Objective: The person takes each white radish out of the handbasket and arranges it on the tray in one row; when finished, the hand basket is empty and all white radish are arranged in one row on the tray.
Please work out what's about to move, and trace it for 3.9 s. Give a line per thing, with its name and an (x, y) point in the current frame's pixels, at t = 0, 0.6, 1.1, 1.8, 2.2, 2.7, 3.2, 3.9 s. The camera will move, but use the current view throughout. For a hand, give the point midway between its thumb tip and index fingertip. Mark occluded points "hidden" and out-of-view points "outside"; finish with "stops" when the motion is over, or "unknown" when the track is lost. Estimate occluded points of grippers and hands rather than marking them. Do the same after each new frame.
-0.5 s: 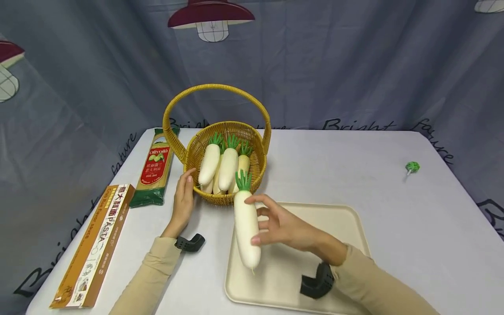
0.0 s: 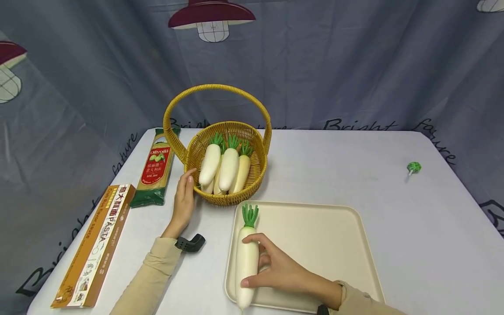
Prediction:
right hand: (248, 263) (241, 260) (247, 237) (245, 160) (249, 152) (243, 157) (242, 161) (243, 155)

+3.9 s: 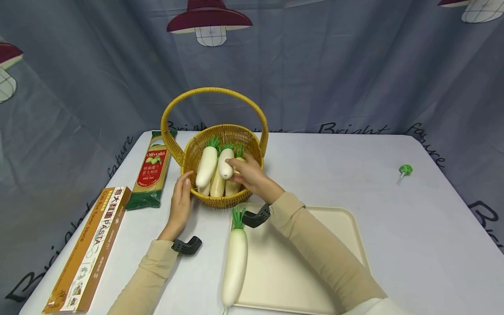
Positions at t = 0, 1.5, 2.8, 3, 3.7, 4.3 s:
white radish with green top: (226, 163) (250, 221) (258, 268) stops
right hand: (240, 157) (253, 216) (260, 269) (261, 266) (256, 190) (229, 156)

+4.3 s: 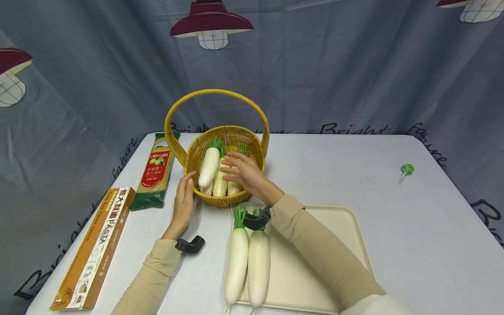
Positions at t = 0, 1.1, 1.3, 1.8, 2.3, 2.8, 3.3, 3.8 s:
white radish with green top: (209, 167) (208, 167) (209, 168) (213, 167) (214, 165) (239, 177) (282, 218) (296, 260)
right hand: (230, 156) (214, 157) (216, 158) (219, 157) (222, 157) (246, 169) (290, 212) (304, 252)

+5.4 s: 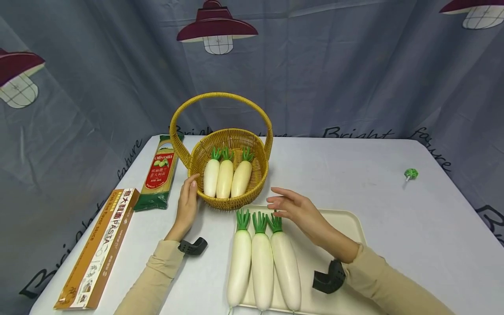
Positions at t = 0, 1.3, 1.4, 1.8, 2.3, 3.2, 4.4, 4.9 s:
yellowish white radish with green top: (241, 179) (241, 179) (241, 179) (240, 181) (238, 181) (237, 176) (232, 173) (238, 176)
right hand: (278, 197) (244, 161) (244, 160) (249, 163) (247, 164) (250, 165) (240, 160) (245, 163)

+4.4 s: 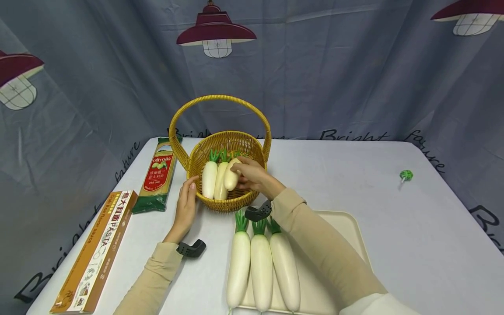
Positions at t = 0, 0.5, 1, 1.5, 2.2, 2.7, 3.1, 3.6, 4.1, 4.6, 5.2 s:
yellowish white radish with green top: (232, 174) (238, 177) (277, 198) (306, 240) (307, 264) (307, 265) (307, 266) (309, 274) stops
right hand: (239, 162) (244, 165) (284, 185) (310, 229) (311, 254) (311, 254) (309, 252) (303, 221) (270, 175) (244, 158) (234, 160)

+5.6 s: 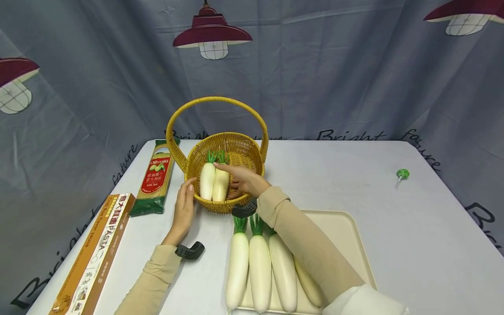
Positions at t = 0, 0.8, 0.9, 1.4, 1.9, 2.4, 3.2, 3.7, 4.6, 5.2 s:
yellowish white radish with green top: (220, 183) (220, 182) (220, 182) (220, 182) (217, 183) (217, 181) (222, 176) (257, 191) (344, 256) (337, 268)
right hand: (229, 166) (227, 178) (227, 178) (229, 173) (221, 171) (220, 170) (226, 164) (261, 179) (348, 243) (341, 258)

